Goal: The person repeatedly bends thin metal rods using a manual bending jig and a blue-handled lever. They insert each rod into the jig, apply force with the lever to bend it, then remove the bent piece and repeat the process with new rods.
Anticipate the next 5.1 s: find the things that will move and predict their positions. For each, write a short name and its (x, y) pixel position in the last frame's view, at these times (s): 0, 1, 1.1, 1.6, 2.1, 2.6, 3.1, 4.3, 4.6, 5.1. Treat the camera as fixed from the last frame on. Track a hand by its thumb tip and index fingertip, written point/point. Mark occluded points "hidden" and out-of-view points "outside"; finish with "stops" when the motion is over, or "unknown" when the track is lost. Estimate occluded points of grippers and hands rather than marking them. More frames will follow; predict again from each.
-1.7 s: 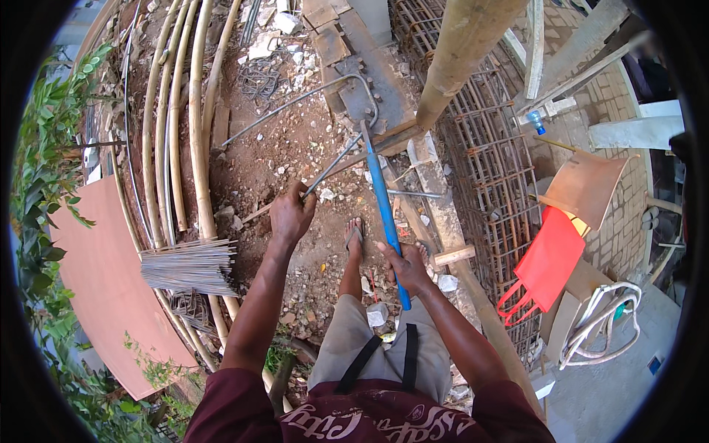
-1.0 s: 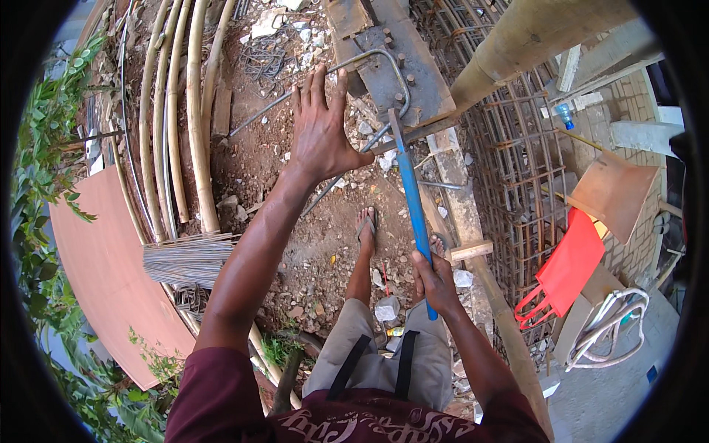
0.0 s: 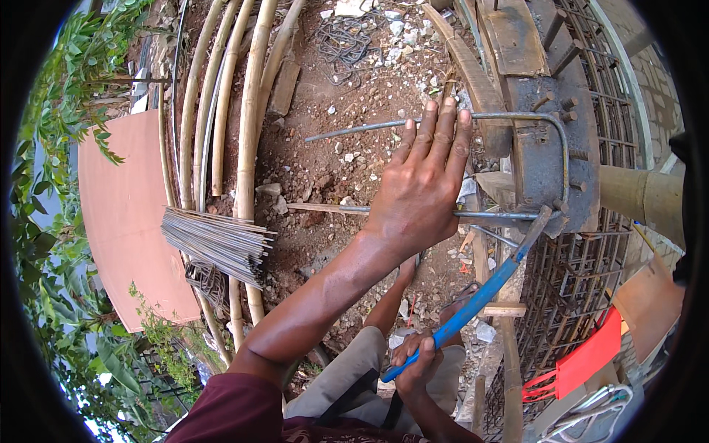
blue-handled bending lever: (479, 301) (553, 377) (550, 382) (517, 363) (510, 298) (456, 305) (457, 297) (553, 400) (519, 370) (510, 372)
thin metal rod: (562, 131) (598, 152) (574, 129) (549, 126) (548, 131) (547, 132) (555, 133) (526, 38) (511, 39) (526, 40)
left hand: (435, 190)/(462, 111) (498, 208)/(472, 174) (494, 166)/(471, 150) (482, 122)/(465, 118) (484, 129)/(456, 129) (476, 133)/(454, 108) (433, 190)/(471, 111) (527, 96)/(477, 115) (456, 66)/(483, 99) (471, 35)/(486, 74)
right hand: (426, 337)/(413, 352) (517, 409)/(517, 406) (515, 411)/(514, 411) (476, 400)/(475, 409) (480, 358)/(479, 368) (416, 334)/(412, 344) (407, 333)/(402, 349) (503, 413)/(497, 420) (465, 409)/(463, 415) (475, 410)/(476, 420)

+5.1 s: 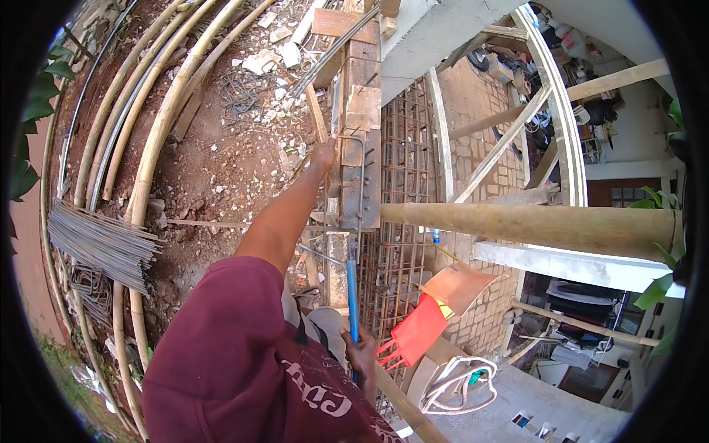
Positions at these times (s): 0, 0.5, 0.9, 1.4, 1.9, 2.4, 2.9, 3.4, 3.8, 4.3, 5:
blue-handled bending lever: (353, 305) (398, 275) (401, 246) (392, 251) (377, 260) (357, 273) (337, 275) (308, 269) (333, 283) (363, 304) (384, 288)
thin metal rod: (362, 142) (356, 140) (355, 138) (354, 136) (359, 139) (363, 140) (359, 156) (361, 148) (363, 147) (345, 194) (346, 179)
left hand: (334, 135)/(334, 155) (339, 129)/(329, 143) (339, 126)/(328, 141) (336, 127)/(326, 140) (339, 125)/(331, 138) (342, 126)/(334, 140) (335, 124)/(325, 136) (337, 128)/(330, 141) (340, 131)/(342, 142) (278, 187)/(293, 181) (273, 181)/(280, 191)
right hand: (343, 332)/(347, 341) (405, 293)/(414, 301) (414, 260)/(428, 263) (412, 270)/(425, 276) (388, 285)/(397, 302) (350, 311)/(354, 324) (325, 314)/(330, 326) (276, 291)/(277, 307) (311, 315)/(312, 324) (334, 323)/(334, 335) (376, 326)/(379, 335)

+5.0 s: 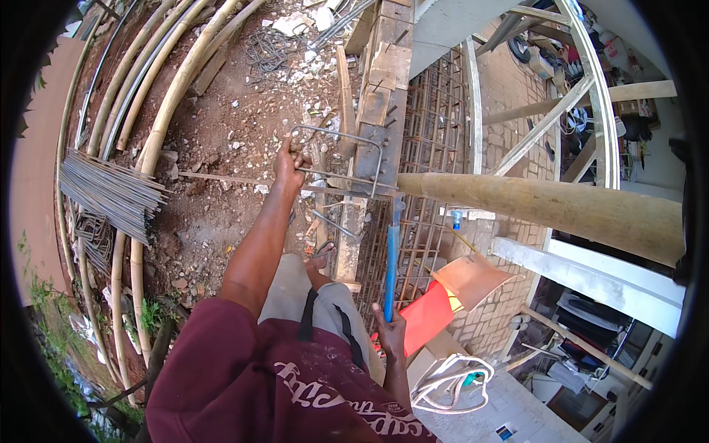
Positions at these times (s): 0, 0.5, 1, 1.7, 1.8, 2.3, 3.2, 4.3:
blue-handled bending lever: (391, 266) (398, 255) (394, 250) (404, 230) (404, 230) (389, 238) (337, 245) (298, 233)
left hand: (286, 135)/(292, 146) (295, 123)/(291, 139) (300, 122)/(297, 136) (298, 123)/(293, 140) (297, 124)/(293, 140) (297, 118)/(294, 133) (293, 117)/(287, 134) (290, 124)/(287, 143)
right hand: (376, 307)/(377, 318) (407, 294)/(409, 303) (406, 291)/(407, 301) (430, 257)/(438, 268) (429, 258)/(436, 269) (398, 263)/(402, 283) (321, 291)/(326, 304) (246, 238)/(245, 257)

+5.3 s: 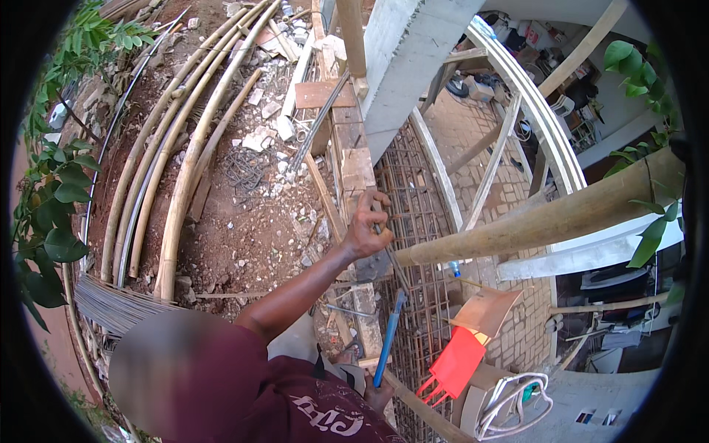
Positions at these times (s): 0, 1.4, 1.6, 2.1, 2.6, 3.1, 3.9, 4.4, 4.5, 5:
blue-handled bending lever: (389, 338) (367, 360) (365, 355) (407, 347) (417, 300) (418, 284) (396, 309) (380, 323) (376, 321) (333, 322)
thin metal rod: (377, 216) (366, 225) (369, 224) (367, 217) (361, 213) stops
left hand: (387, 233)/(377, 229) (342, 203)/(335, 211) (348, 206)/(342, 215) (346, 197)/(338, 207) (342, 193)/(334, 202) (339, 192)/(332, 200) (342, 190)/(334, 195) (342, 190)/(335, 194) (340, 190)/(333, 194) (338, 189)/(329, 198)
right hand: (367, 373)/(368, 384) (357, 398)/(360, 401) (357, 393)/(360, 396) (396, 376)/(398, 385) (442, 319)/(455, 324) (448, 295)/(461, 293) (403, 325)/(415, 339) (378, 352)/(387, 363) (374, 351)/(381, 360) (322, 336)/(321, 347)

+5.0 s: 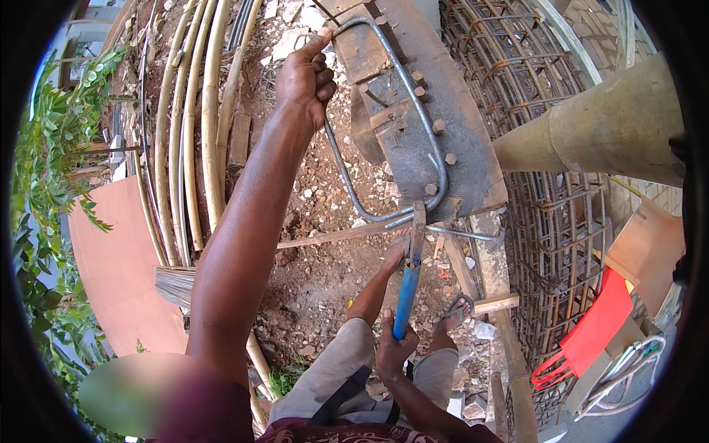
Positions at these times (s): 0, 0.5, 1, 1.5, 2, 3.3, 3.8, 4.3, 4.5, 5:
blue-handled bending lever: (409, 282) (426, 301) (402, 287) (453, 303) (516, 317) (486, 312) (489, 310) (490, 298) (502, 296) (500, 341)
thin metal rod: (395, 61) (402, 62) (403, 54) (400, 56) (180, 62) hidden hidden hidden hidden hidden
left hand: (327, 31)/(313, 55) (335, 37)/(328, 53) (337, 33)/(327, 56) (316, 42)/(328, 53) (129, 78)/(145, 85) outside outside/(219, 436) outside/(220, 440) (185, 418)/(195, 419) (254, 2)/(254, 5)
right hand: (387, 310)/(384, 327) (403, 365)/(404, 375) (358, 332)/(364, 347) (432, 351)/(438, 362) (480, 359)/(481, 373) (468, 370)/(478, 367) (466, 365)/(472, 367) (468, 358)/(478, 352) (478, 358)/(482, 353) (481, 379)/(488, 375)

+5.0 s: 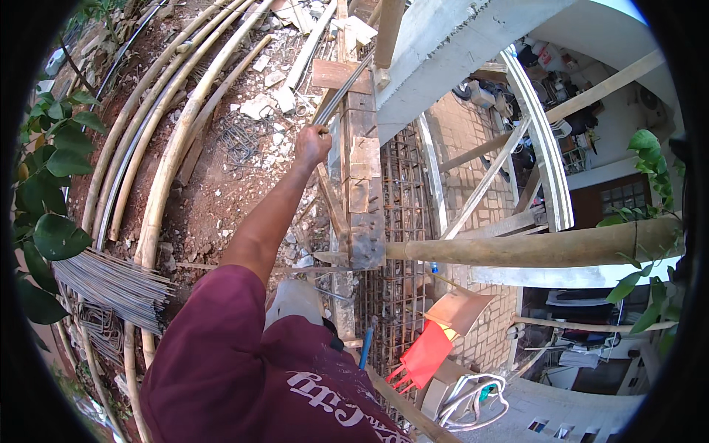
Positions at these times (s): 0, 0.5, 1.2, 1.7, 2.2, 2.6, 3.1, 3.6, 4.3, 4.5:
blue-handled bending lever: (367, 343) (371, 364) (373, 335) (378, 341) (381, 362) (390, 358) (399, 308) (397, 276) (400, 282) (399, 290)
thin metal rod: (342, 93) (341, 94) (371, 186) (369, 226) (363, 249) (363, 249) (360, 242) stops
left hand: (329, 137)/(323, 132) (308, 134)/(302, 133) (385, 263)/(380, 235) (378, 310)/(373, 299) (369, 318)/(363, 313) (369, 318)/(364, 318) (368, 323)/(361, 324) (365, 326)/(356, 335) (360, 327)/(358, 328) (345, 329)/(347, 328)
right hand: (360, 365)/(362, 366) (366, 365)/(367, 368) (372, 364)/(373, 367) (376, 372)/(377, 374) (378, 383)/(381, 385) (379, 382)/(378, 382) (405, 333)/(404, 339) (419, 289)/(424, 295) (414, 293)/(422, 299) (405, 302)/(412, 313)

